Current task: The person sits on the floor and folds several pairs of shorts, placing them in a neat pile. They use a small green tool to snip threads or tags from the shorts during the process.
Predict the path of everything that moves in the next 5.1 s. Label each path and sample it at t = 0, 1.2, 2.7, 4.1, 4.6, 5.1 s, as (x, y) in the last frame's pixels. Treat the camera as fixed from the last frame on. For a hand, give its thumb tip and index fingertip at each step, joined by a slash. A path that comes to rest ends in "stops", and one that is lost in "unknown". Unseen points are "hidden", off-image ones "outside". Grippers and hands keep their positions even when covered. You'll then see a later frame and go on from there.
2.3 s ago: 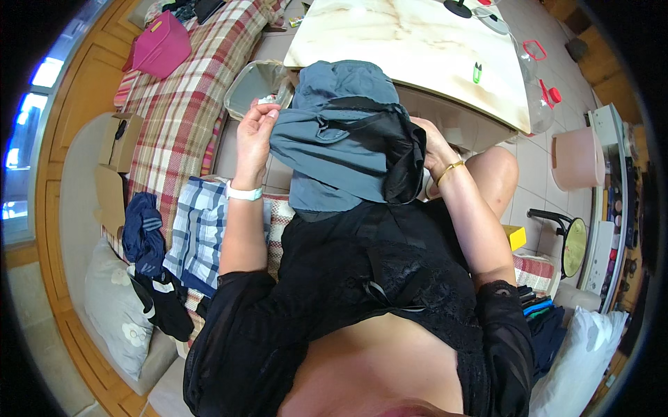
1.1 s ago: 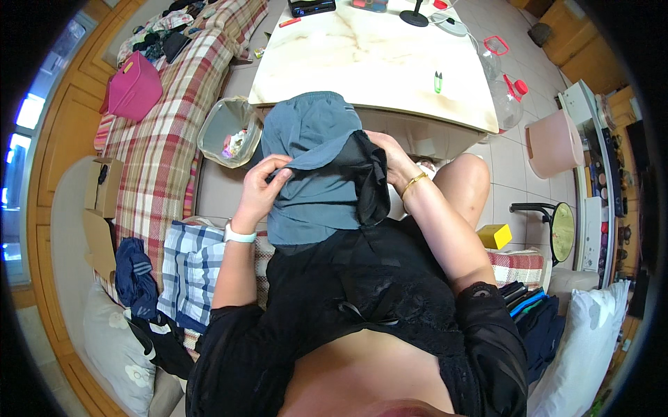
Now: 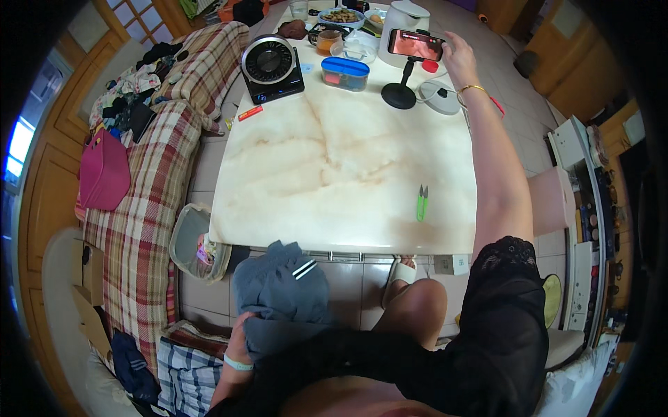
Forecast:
blue-grey shorts with black lining: (282, 297) (275, 299) (283, 311) (285, 346) (287, 339) (287, 332)
green thread snips: (422, 203) (422, 203) (424, 196) (307, 326) (308, 328) (295, 322)
left hand: (250, 319)/(257, 313) (258, 335)/(257, 327) (251, 293)/(259, 290) (292, 339)/(274, 314) (292, 324)/(287, 309) (278, 317)/(272, 305)
right hand: (444, 42)/(446, 33) (439, 41)/(440, 36) (423, 201)/(434, 188) (297, 324)/(286, 304) (306, 325)/(306, 311) (297, 322)/(300, 313)

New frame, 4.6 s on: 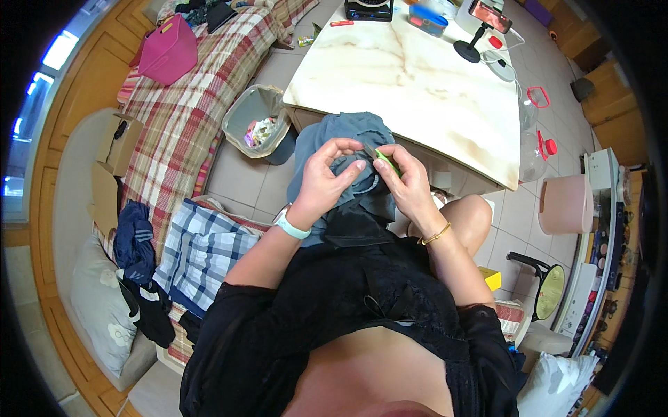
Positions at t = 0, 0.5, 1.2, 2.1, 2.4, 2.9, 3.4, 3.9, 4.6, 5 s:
green thread snips: (383, 158) (366, 161) (366, 181) (348, 190) (348, 192) (346, 192) stops
left hand: (361, 165)/(361, 147) (344, 162)/(341, 150) (333, 167)/(331, 161) (323, 174)/(318, 173) (323, 178)/(318, 176) (322, 180)/(317, 179) stops
right hand: (379, 160)/(377, 154) (365, 165)/(365, 163) (368, 166)/(352, 180) (346, 174)/(335, 192) (344, 176)/(334, 195) unknown

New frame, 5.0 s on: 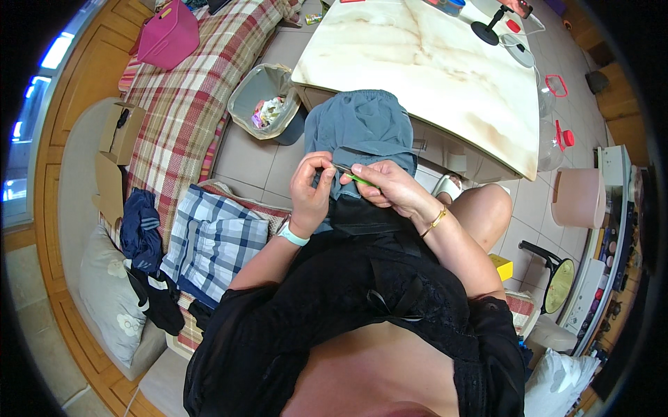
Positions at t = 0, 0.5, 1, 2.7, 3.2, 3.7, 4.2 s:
green thread snips: (356, 177) (355, 178) (358, 175) (375, 184) (430, 157) (424, 146) (406, 146)
left hand: (334, 167)/(330, 166) (332, 166)/(328, 166) (334, 167)/(330, 166) (339, 163)/(336, 150) (344, 163)/(339, 160) stops
right hand: (355, 165)/(343, 183) (356, 165)/(345, 184) (356, 162)/(344, 182) (367, 171)/(355, 183) (422, 137)/(418, 147) (426, 131)/(415, 148) (395, 147)/(391, 156)

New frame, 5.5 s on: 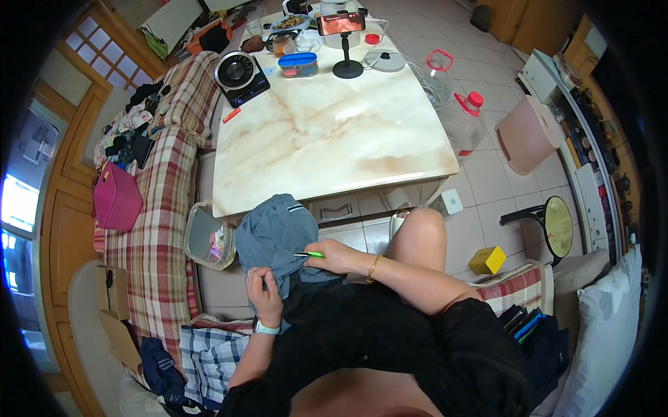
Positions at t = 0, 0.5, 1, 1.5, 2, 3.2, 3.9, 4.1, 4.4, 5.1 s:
blue-grey shorts with black lining: (284, 250) (286, 249) (287, 258) (278, 262) (321, 220) (323, 238) (329, 222) (305, 241) (284, 246) (285, 243)
green thread snips: (311, 254) (322, 234) (336, 208) (322, 223) (393, 170) (350, 195) (350, 194) (340, 195) (346, 163) (354, 162)
left hand: (269, 271)/(270, 271) (288, 273)/(275, 268) (255, 268)/(251, 263) (210, 283)/(216, 271) (312, 287)/(312, 270) (290, 227)/(281, 208) (334, 242)/(314, 211) (276, 247)/(258, 218) (253, 256)/(231, 235) (259, 253)/(239, 233)
right hand: (306, 266)/(310, 261) (309, 242)/(320, 249) (326, 212)/(327, 214) (314, 229)/(320, 232) (388, 166)/(383, 164) (336, 206)/(342, 201) (340, 199)/(340, 203) (329, 200)/(332, 209) (343, 170)/(343, 170) (370, 161)/(360, 150)

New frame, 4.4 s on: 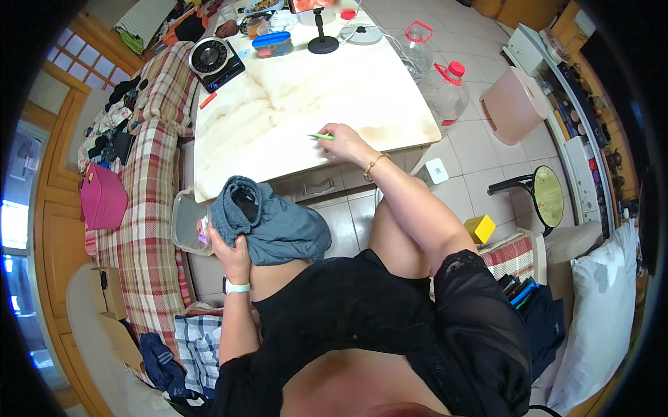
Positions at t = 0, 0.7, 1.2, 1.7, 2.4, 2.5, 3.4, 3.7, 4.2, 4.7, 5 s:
blue-grey shorts with black lining: (266, 224) (266, 221) (266, 222) (265, 222) (299, 222) (297, 227) (301, 186) (308, 198) (284, 236) (281, 226) (281, 229)
green thread snips: (323, 137) (331, 136) (332, 129) stops
left hand: (237, 237)/(213, 218) (242, 234)/(220, 215) (240, 234)/(220, 216) (238, 234)/(217, 215) (277, 224)/(275, 212) (247, 218)/(246, 208) (221, 185)/(226, 171) (255, 208)/(255, 190) (251, 252)/(248, 239) (260, 254)/(248, 254) (259, 261)/(249, 260)
right hand: (320, 144)/(320, 144) (348, 133)/(337, 124) (348, 128)/(340, 126) (342, 128)/(340, 120) (318, 214)/(317, 203) (334, 206)/(333, 197) (374, 141)/(378, 127) (370, 129)/(378, 117) (340, 121)/(341, 119) outside outside

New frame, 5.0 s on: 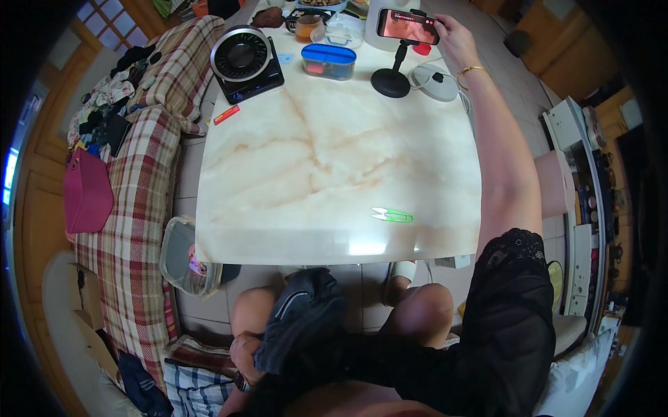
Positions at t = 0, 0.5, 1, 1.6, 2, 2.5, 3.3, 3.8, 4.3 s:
blue-grey shorts with black lining: (301, 315) (302, 314) (298, 328) (283, 352) (286, 360) (247, 401) (278, 363) (287, 352) (287, 355)
left hand: (273, 347)/(262, 344) (272, 347)/(263, 343) (274, 338)/(268, 329) (213, 332)/(239, 309) (201, 348)/(208, 327) (175, 389)/(165, 364) (252, 344)/(246, 338) (252, 326)/(244, 323) (268, 327)/(260, 321)
right hand: (438, 22)/(438, 17) (442, 21)/(445, 15) (337, 328)/(321, 292) (361, 340)/(358, 322) (372, 335)/(367, 312) (348, 393)/(346, 386) (294, 336)/(283, 327) (292, 302)/(297, 299) (291, 309)/(294, 305)

